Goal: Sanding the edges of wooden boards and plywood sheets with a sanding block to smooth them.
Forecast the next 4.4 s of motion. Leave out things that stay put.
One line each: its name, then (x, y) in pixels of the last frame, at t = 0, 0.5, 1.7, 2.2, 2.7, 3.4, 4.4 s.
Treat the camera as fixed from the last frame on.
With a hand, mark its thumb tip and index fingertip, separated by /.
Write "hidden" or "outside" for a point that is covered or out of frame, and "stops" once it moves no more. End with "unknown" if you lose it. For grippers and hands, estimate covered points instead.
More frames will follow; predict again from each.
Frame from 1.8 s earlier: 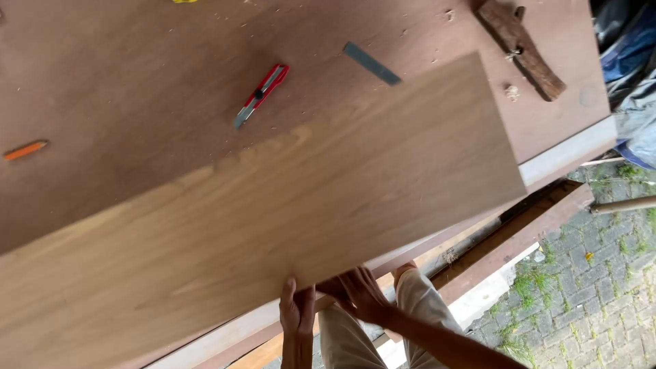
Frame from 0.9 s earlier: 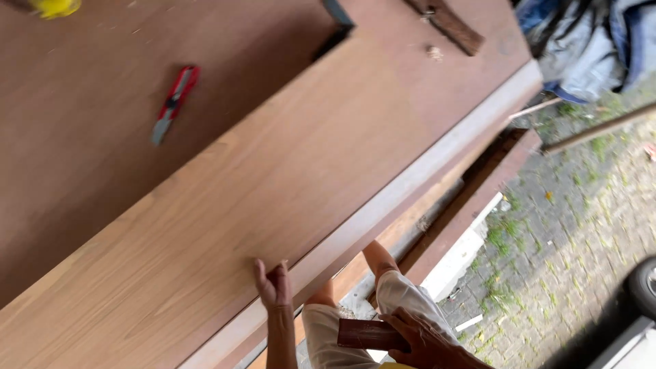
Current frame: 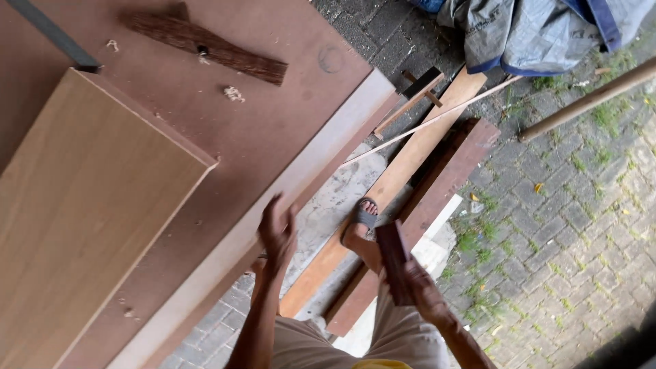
dark red sanding block: (396, 263) (450, 143) (403, 78) (431, 82) (416, 74) (403, 79) (382, 61)
left hand: (292, 207)/(282, 194) (373, 84)/(350, 63) (351, 78)/(327, 64) (349, 77)/(325, 68) (346, 79)/(326, 66) (350, 75)/(325, 61) (348, 82)/(325, 64)
right hand: (409, 265)/(389, 260) (470, 134)/(433, 137) (400, 95)/(395, 65) (432, 95)/(429, 70) (415, 90)/(412, 60) (402, 95)/(397, 70) (376, 75)/(371, 50)

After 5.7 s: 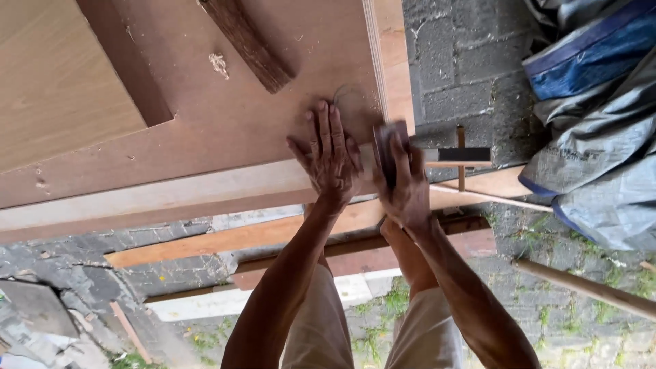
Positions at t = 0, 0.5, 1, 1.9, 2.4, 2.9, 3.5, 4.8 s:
dark red sanding block: (393, 157) (391, 153) (407, 223) (353, 288) (343, 231) (359, 224) (374, 220) (277, 283)
long narrow laminated board: (184, 195) (184, 195) (184, 195) (139, 210) (159, 217) (188, 214) (195, 211) (205, 230)
left hand: (346, 140)/(332, 108) (345, 139)/(331, 107) (344, 142)/(330, 111) (245, 192)/(225, 172) (243, 189)/(250, 184) (251, 206)/(273, 193) (259, 204)/(284, 197) (255, 211)/(280, 196)
right hand: (377, 167)/(391, 137) (374, 164)/(391, 135) (395, 239)/(409, 211) (380, 268)/(366, 263) (355, 201)/(391, 172) (375, 190)/(388, 173) (386, 187)/(384, 187) (289, 289)/(276, 270)

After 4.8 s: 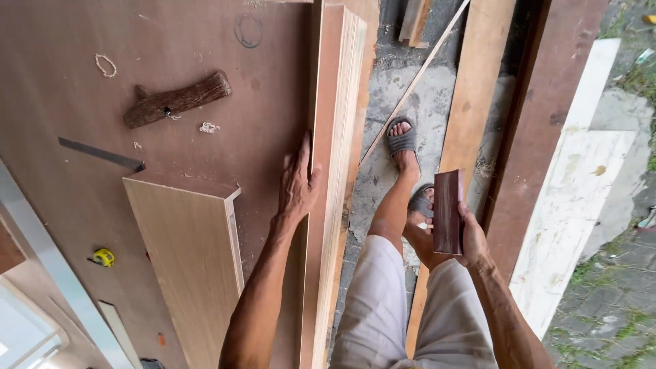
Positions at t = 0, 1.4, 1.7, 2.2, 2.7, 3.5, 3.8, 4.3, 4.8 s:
dark red sanding block: (447, 212) (420, 193) (406, 172) (390, 76) (402, 82) (401, 71) (408, 53) (405, 39) (401, 23)
long narrow laminated board: (316, 220) (331, 177) (330, 155) (349, 106) (361, 81) (369, 71) (365, 67) (360, 61) (354, 61)
left hand: (317, 167)/(308, 134) (343, 160)/(337, 132) (344, 136)/(333, 110) (350, 20)/outside (352, 20)/outside (351, 26)/outside (351, 25)/outside (352, 26)/outside (353, 28)/outside
right hand: (461, 202)/(434, 205) (427, 190)/(408, 187) (417, 166)/(404, 157) (396, 51)/(374, 57) (405, 63)/(381, 65) (404, 51)/(379, 58) (411, 27)/(382, 39) (409, 7)/(382, 29) outside/(379, 17)

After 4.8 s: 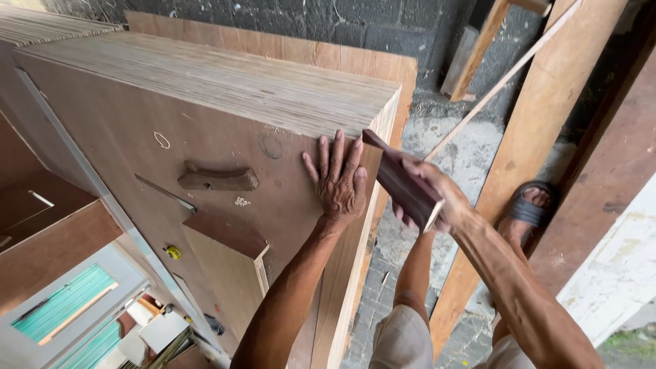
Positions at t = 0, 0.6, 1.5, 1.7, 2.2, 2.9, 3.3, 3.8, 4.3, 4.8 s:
dark red sanding block: (405, 182) (411, 181) (415, 187) (411, 182) (408, 196) (402, 232) (395, 236) (393, 246) (389, 252) (393, 253)
long narrow laminated board: (340, 261) (334, 271) (333, 274) (332, 275) (332, 278) (331, 280) (329, 279) (330, 282) (337, 275) (340, 279)
left hand: (362, 169)/(360, 140) (363, 170)/(362, 141) (363, 167)/(362, 138) (363, 167)/(362, 139) (363, 168)/(363, 140) (364, 166)/(362, 139) (362, 166)/(361, 139) (363, 168)/(360, 138) (363, 167)/(358, 138) (353, 234)/(353, 215)
right hand: (408, 167)/(390, 157) (411, 170)/(390, 155) (414, 172)/(396, 156) (413, 171)/(393, 156) (408, 183)/(389, 167) (402, 218)/(386, 200) (394, 219)/(374, 203) (392, 230)/(373, 216) (387, 237)/(368, 222) (395, 242)/(372, 224)

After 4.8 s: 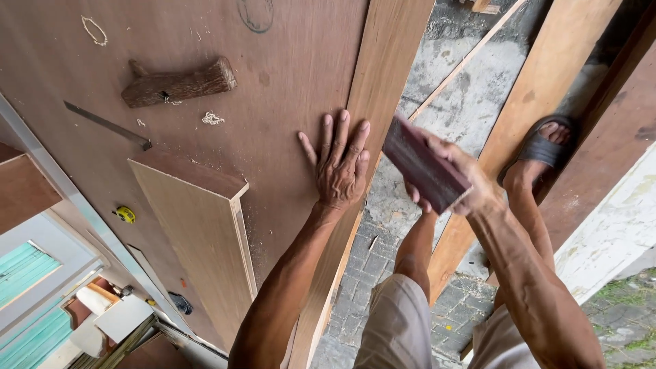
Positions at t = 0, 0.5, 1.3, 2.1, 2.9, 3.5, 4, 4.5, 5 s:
dark red sanding block: (425, 164) (414, 189) (403, 224) (396, 223) (394, 236) (388, 251) (377, 262) (371, 276) (373, 274)
long narrow laminated board: (348, 210) (346, 214) (340, 229) (337, 227) (341, 227) (344, 229) (341, 238) (336, 253) (335, 261)
left hand: (366, 150)/(369, 122) (367, 152)/(370, 124) (366, 152)/(368, 124) (340, 223)/(340, 202) (344, 214)/(344, 193) (346, 212)/(345, 193) (346, 216)/(344, 190) (345, 217)/(343, 193) (335, 259)/(332, 243)
right hand: (432, 146)/(396, 131) (417, 167)/(389, 155) (409, 210)/(388, 193) (396, 206)/(375, 192) (400, 226)/(381, 211) (388, 237)/(369, 223) (380, 254)/(358, 239) (373, 270)/(354, 251) (372, 263)/(356, 248)

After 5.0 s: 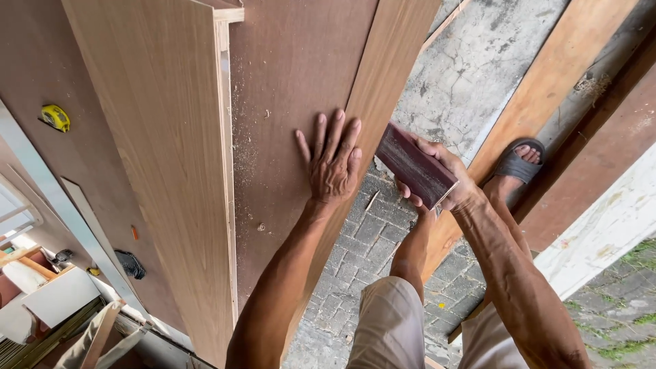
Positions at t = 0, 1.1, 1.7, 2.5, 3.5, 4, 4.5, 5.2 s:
dark red sanding block: (415, 166) (395, 208) (385, 217) (382, 229) (358, 260) (381, 274) (416, 329) (414, 339)
long narrow laminated board: (359, 149) (351, 164) (345, 182) (341, 197) (337, 213) (332, 227) (310, 232) (293, 215)
left hand: (358, 147)/(358, 118) (357, 144)/(359, 116) (352, 157)/(352, 131) (336, 206)/(337, 185) (337, 203)/(336, 181) (351, 224)/(332, 186) (312, 210)/(313, 209) (297, 215)/(292, 201)
right hand: (418, 145)/(389, 133) (401, 191)/(376, 178) (391, 204)/(366, 187) (383, 213)/(366, 205) (359, 254)/(341, 232) (385, 272)/(378, 249) (421, 326)/(420, 308) (418, 335)/(422, 316)

